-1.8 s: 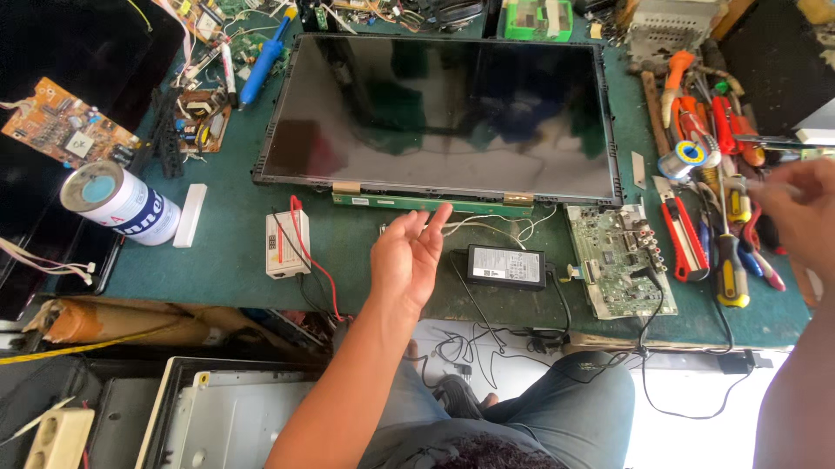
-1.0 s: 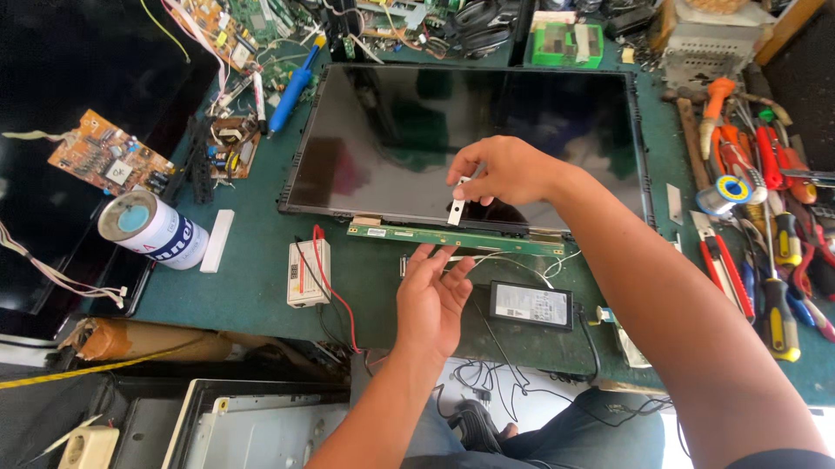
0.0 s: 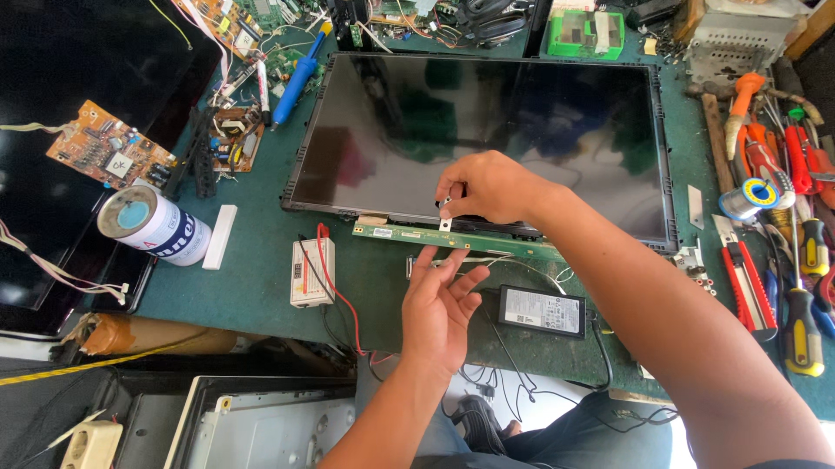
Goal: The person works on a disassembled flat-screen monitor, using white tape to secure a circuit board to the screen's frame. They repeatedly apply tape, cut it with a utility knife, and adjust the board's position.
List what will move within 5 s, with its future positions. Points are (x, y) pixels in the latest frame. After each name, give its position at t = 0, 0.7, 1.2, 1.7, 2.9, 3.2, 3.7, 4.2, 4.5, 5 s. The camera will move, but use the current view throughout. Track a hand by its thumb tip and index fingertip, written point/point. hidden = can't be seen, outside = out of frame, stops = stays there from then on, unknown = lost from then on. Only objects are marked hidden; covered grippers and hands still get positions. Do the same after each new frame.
small white LED strip piece with lens: (446, 216) (452, 218) (447, 219) (444, 214) (440, 214) (444, 215) (452, 215) (449, 208) (464, 205) (465, 204)
left hand: (447, 268)/(438, 248) (447, 269)/(443, 250) (449, 270)/(443, 249) (445, 269)/(444, 248) (435, 273)/(433, 249) (442, 268)/(438, 249) (452, 272)/(444, 250) (430, 263)/(428, 251) (427, 255)/(428, 241) (433, 249)/(432, 231)
right hand: (443, 217)/(442, 201) (452, 217)/(449, 204) (445, 218)/(442, 205) (446, 185)/(445, 183) (445, 212)/(443, 200) (446, 215)/(446, 198) (454, 211)/(454, 201) (453, 200)/(453, 187) (469, 199)/(471, 186) (469, 198)/(474, 185)

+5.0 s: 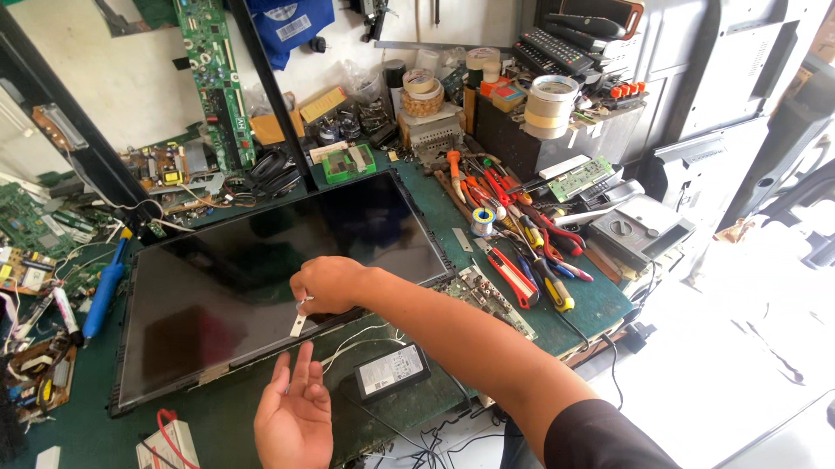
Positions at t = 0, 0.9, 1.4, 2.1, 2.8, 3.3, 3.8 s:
small white LED strip piece with lens: (300, 319) (304, 294) stops
right hand: (300, 313)/(302, 301) (405, 293)/(402, 274) (511, 306)/(511, 311) (620, 190)/(616, 198) (552, 276)/(563, 268) (543, 267)/(549, 261) (490, 268)/(495, 254)

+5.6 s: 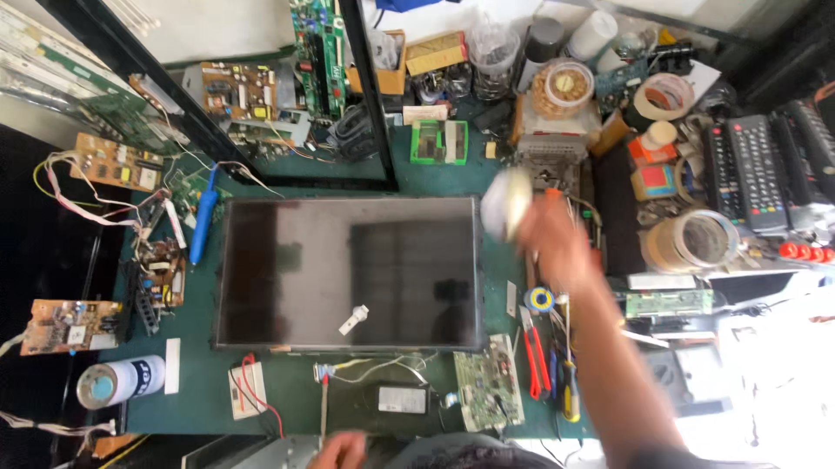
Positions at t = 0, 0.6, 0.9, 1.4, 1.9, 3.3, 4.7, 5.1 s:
roll of white masking tape: (506, 205) (492, 411) (477, 407) (398, 449) (347, 461) outside outside outside
left hand: (365, 435)/(373, 428) (492, 441)/(486, 420) (480, 441)/(475, 418) outside/(403, 462) outside outside outside (375, 458)/(371, 434)
right hand: (521, 231)/(524, 232) (512, 426)/(500, 383) (500, 436)/(504, 414) outside/(415, 448) outside outside outside (543, 360)/(545, 367)

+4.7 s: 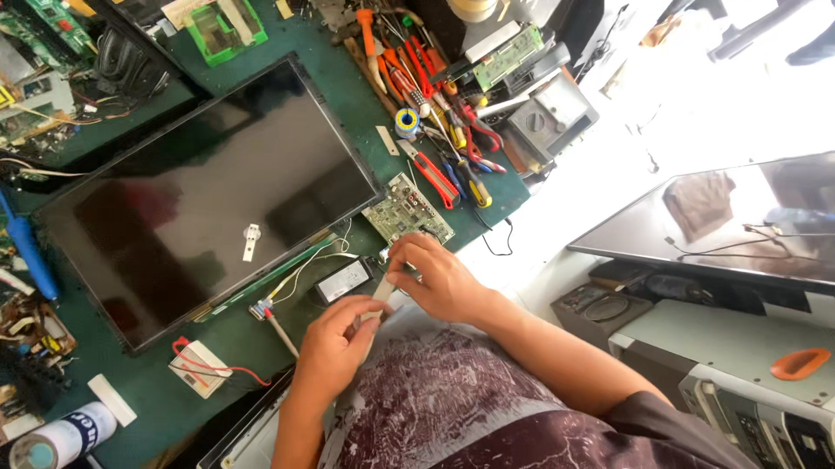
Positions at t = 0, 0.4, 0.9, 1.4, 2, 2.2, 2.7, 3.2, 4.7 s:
roll of white masking tape: (374, 313) (340, 347) (342, 381) (330, 356) (358, 286) (366, 292) (346, 310) (352, 299) (119, 438)
loose utility knife blade: (388, 139) (388, 139) (374, 135) (372, 131) (363, 291) (359, 293) (348, 299) (352, 315) (269, 410)
left hand: (374, 321)/(386, 308) (325, 327)/(314, 314) (318, 371)/(305, 363) (313, 346)/(295, 336) (373, 291)/(352, 258) (381, 295)/(362, 262) (365, 311)/(323, 284) (376, 312)/(341, 271) (305, 396)/(302, 380)
right hand: (390, 270)/(395, 270) (433, 172)/(439, 178) (394, 156)/(391, 143) (380, 145)/(388, 147) (385, 278)/(381, 284) (399, 300)/(389, 290) (376, 285)/(369, 286) (361, 283)/(364, 288) (306, 374)/(289, 346)

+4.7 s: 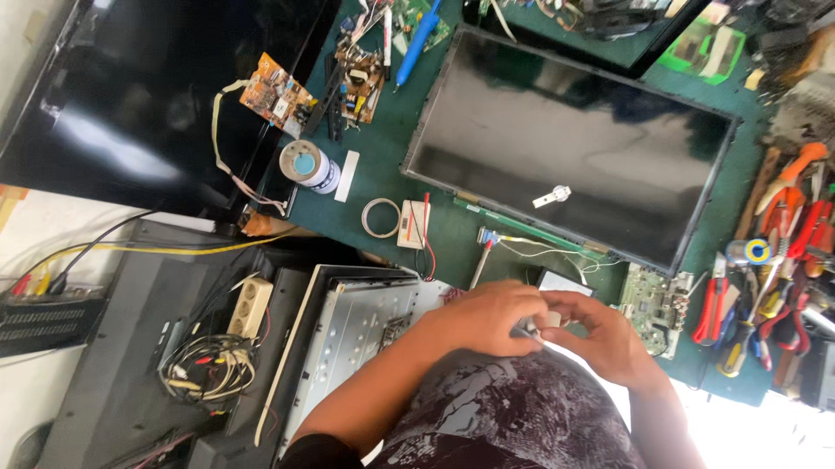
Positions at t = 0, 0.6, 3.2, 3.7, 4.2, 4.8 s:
thin white plastic strip: hidden hidden hidden outside (443, 2) (582, 211)
piece of white tape: (552, 319) (574, 324) hidden hidden hidden (642, 236)
left hand: (537, 347)/(537, 332) (555, 352)/(546, 331) outside outside (428, 46)/(427, 38) (567, 250)/(571, 240)
right hand: (544, 332)/(539, 297) (561, 322)/(555, 315) unknown

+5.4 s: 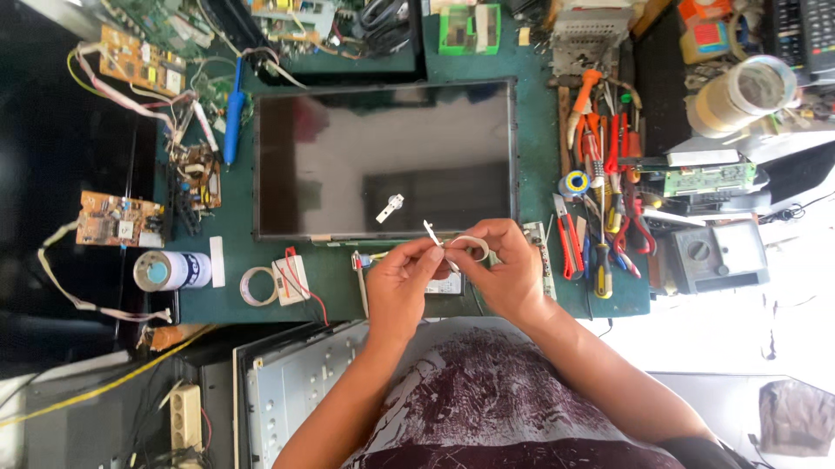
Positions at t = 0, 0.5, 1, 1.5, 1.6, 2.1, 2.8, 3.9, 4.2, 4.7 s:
thin white plastic strip: (437, 242) (472, 251) (483, 256) (473, 266) (474, 268) (482, 274) (546, 283) (472, 279) (462, 283) (474, 236)
piece of white tape: (468, 245) (505, 255) (521, 265) (511, 264) (518, 261) (538, 256) (606, 277) (624, 260) (504, 250) (528, 218)
left hand: (438, 253)/(436, 241) (468, 255)/(472, 253) (486, 279)/(482, 261) (474, 285)/(468, 270) (474, 287)/(467, 272) (481, 293)/(479, 277) (532, 308)/(532, 293) (471, 274)/(470, 257) (460, 281)/(453, 266) (379, 264)/(383, 256)
right hand: (448, 249)/(469, 234) (483, 261)/(507, 250) (496, 266)/(521, 258) (479, 273)/(503, 254) (480, 271)/(506, 252) (497, 259)/(524, 248) (563, 276)/(606, 267) (571, 254)/(605, 252) (467, 263)/(496, 245) (493, 216)/(521, 212)

